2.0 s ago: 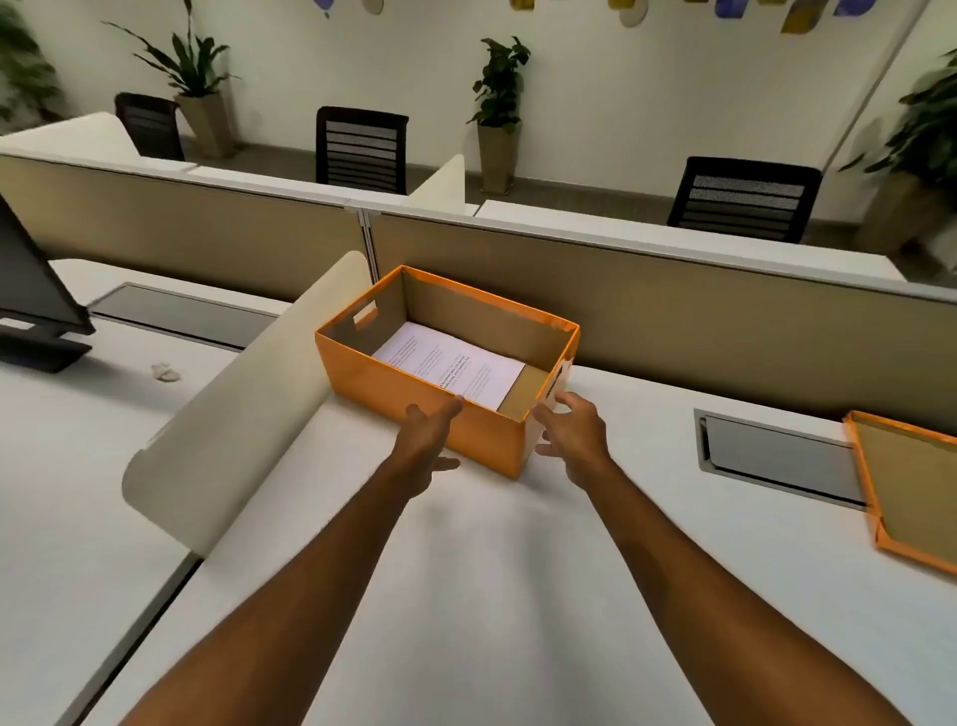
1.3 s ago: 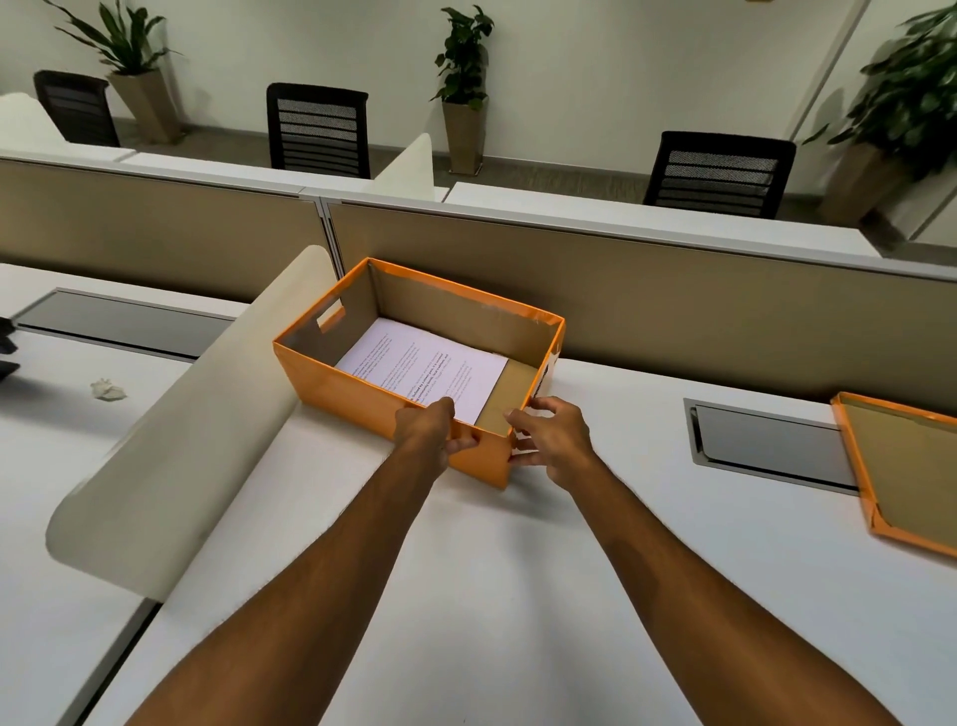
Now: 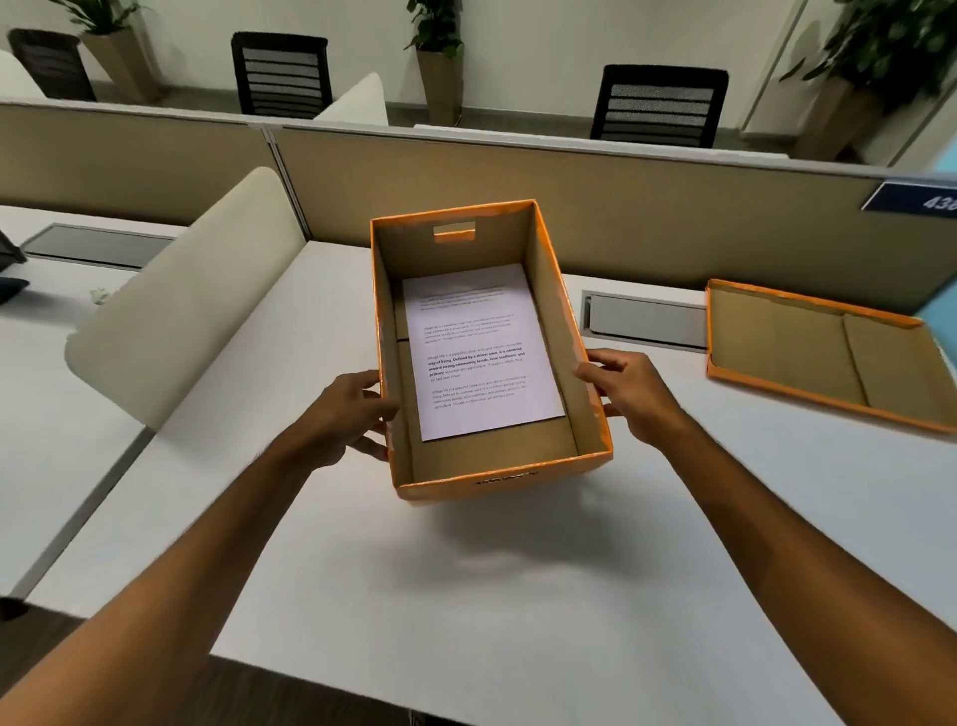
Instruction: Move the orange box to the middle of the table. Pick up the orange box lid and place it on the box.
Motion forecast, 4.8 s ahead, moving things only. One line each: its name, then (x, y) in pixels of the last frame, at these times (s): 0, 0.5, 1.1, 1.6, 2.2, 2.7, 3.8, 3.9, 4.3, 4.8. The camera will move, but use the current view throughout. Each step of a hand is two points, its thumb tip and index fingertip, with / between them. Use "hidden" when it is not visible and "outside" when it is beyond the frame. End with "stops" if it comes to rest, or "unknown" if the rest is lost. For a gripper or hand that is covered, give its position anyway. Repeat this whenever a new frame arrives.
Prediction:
orange cardboard box: (484, 356) (550, 408) (620, 497) (627, 519) (615, 511) (568, 489) stops
orange box lid: (825, 355) (825, 355) (825, 355) (825, 355) (825, 355) (825, 355) (825, 355) (825, 355) (825, 355) (782, 358)
left hand: (401, 404)/(406, 384) (457, 456)/(456, 423) (511, 560)/(507, 511) (538, 562)/(534, 522) (548, 562)/(522, 514) (746, 604)/(739, 543) (925, 496)/(928, 453) (922, 482)/(924, 442) (888, 416)/(878, 386) (789, 368)/(751, 346)
right hand: (575, 361)/(573, 352) (663, 448)/(655, 432) (769, 595)/(756, 564) (773, 598)/(755, 581) (779, 593)/(765, 578) (900, 622)/(874, 596) outside outside outside outside

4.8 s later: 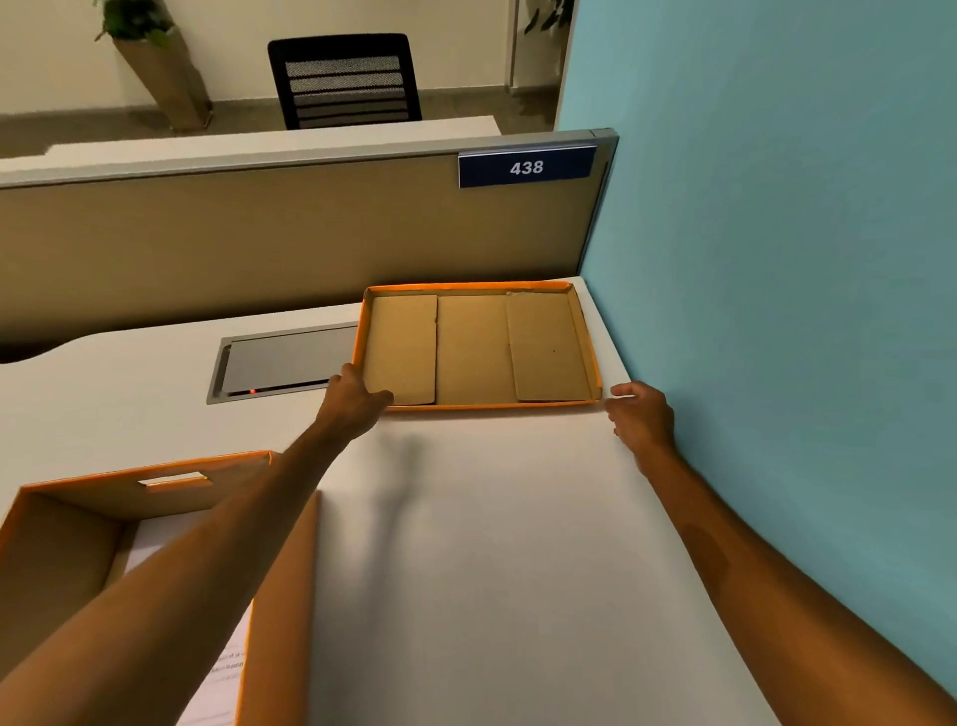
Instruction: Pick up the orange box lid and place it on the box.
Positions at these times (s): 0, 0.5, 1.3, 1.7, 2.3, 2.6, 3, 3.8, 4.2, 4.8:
orange box lid: (476, 347) (476, 350) (449, 355) (368, 371) (278, 498) (299, 561) (217, 659) outside outside outside
left hand: (392, 397)/(362, 377) (375, 391)/(354, 389) (306, 381)/(297, 377) (332, 478)/(331, 464) (129, 648)/(157, 622) outside/(43, 717) outside outside outside outside
right hand: (611, 405)/(608, 394) (597, 388)/(597, 383) (576, 441)/(578, 401) (485, 532)/(509, 465) (528, 612)/(561, 567) (497, 650)/(484, 625) outside/(415, 715) outside unknown

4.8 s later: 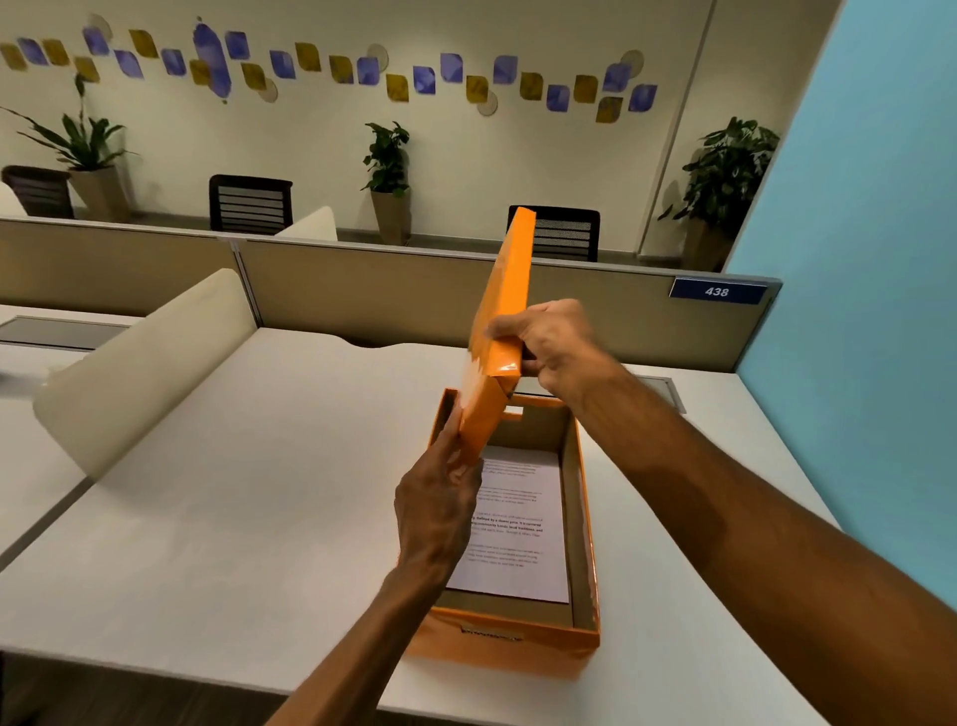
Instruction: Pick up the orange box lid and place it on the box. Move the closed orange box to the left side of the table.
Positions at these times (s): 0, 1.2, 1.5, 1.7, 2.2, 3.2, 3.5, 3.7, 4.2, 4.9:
orange cardboard box: (508, 531) (508, 531) (508, 531) (508, 531) (508, 531) (508, 531) (508, 531) (508, 531) (508, 531) (485, 632)
orange box lid: (499, 329) (504, 468) (508, 482) (504, 491) (502, 500) (502, 503) (502, 508) (502, 507) (503, 503) (500, 499)
left hand: (485, 458)/(452, 410) (414, 505)/(408, 494) (417, 520)/(413, 508) (413, 523)/(413, 515) (408, 530)/(412, 523) (436, 424)/(439, 442) (447, 400)/(446, 424) (446, 401)/(448, 424) (445, 429)/(434, 433) (433, 494)/(420, 469)
right hand: (475, 329)/(502, 322) (579, 515)/(592, 495) (583, 528)/(591, 509) (580, 532)/(584, 517) (577, 540)/(579, 525) (576, 434)/(571, 443) (575, 411)/(571, 432) (575, 412)/(571, 428) (573, 433)/(570, 438) (565, 514)/(585, 493)

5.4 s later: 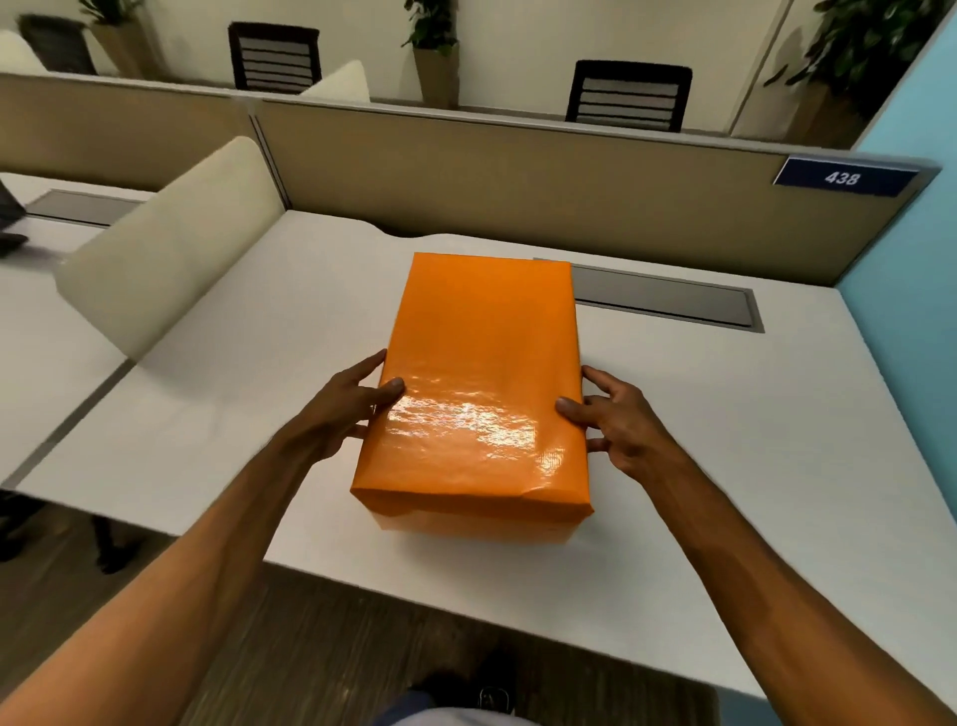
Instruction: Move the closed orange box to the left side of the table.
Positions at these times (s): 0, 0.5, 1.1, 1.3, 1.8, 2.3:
orange cardboard box: (471, 525) (391, 453) (275, 348) (259, 324) (257, 305) (253, 294)
orange box lid: (481, 380) (394, 322) (299, 246) (284, 231) (280, 219) (276, 212)
left hand: (404, 379)/(387, 349) (311, 317)/(300, 307) (228, 232)/(233, 232) (218, 218)/(226, 220) (221, 208)/(225, 211) (219, 201)/(217, 205)
right hand: (556, 398)/(580, 368) (459, 331)/(484, 308) (343, 257)/(378, 247) (323, 240)/(360, 232) (321, 226)/(351, 221) (316, 216)/(345, 215)

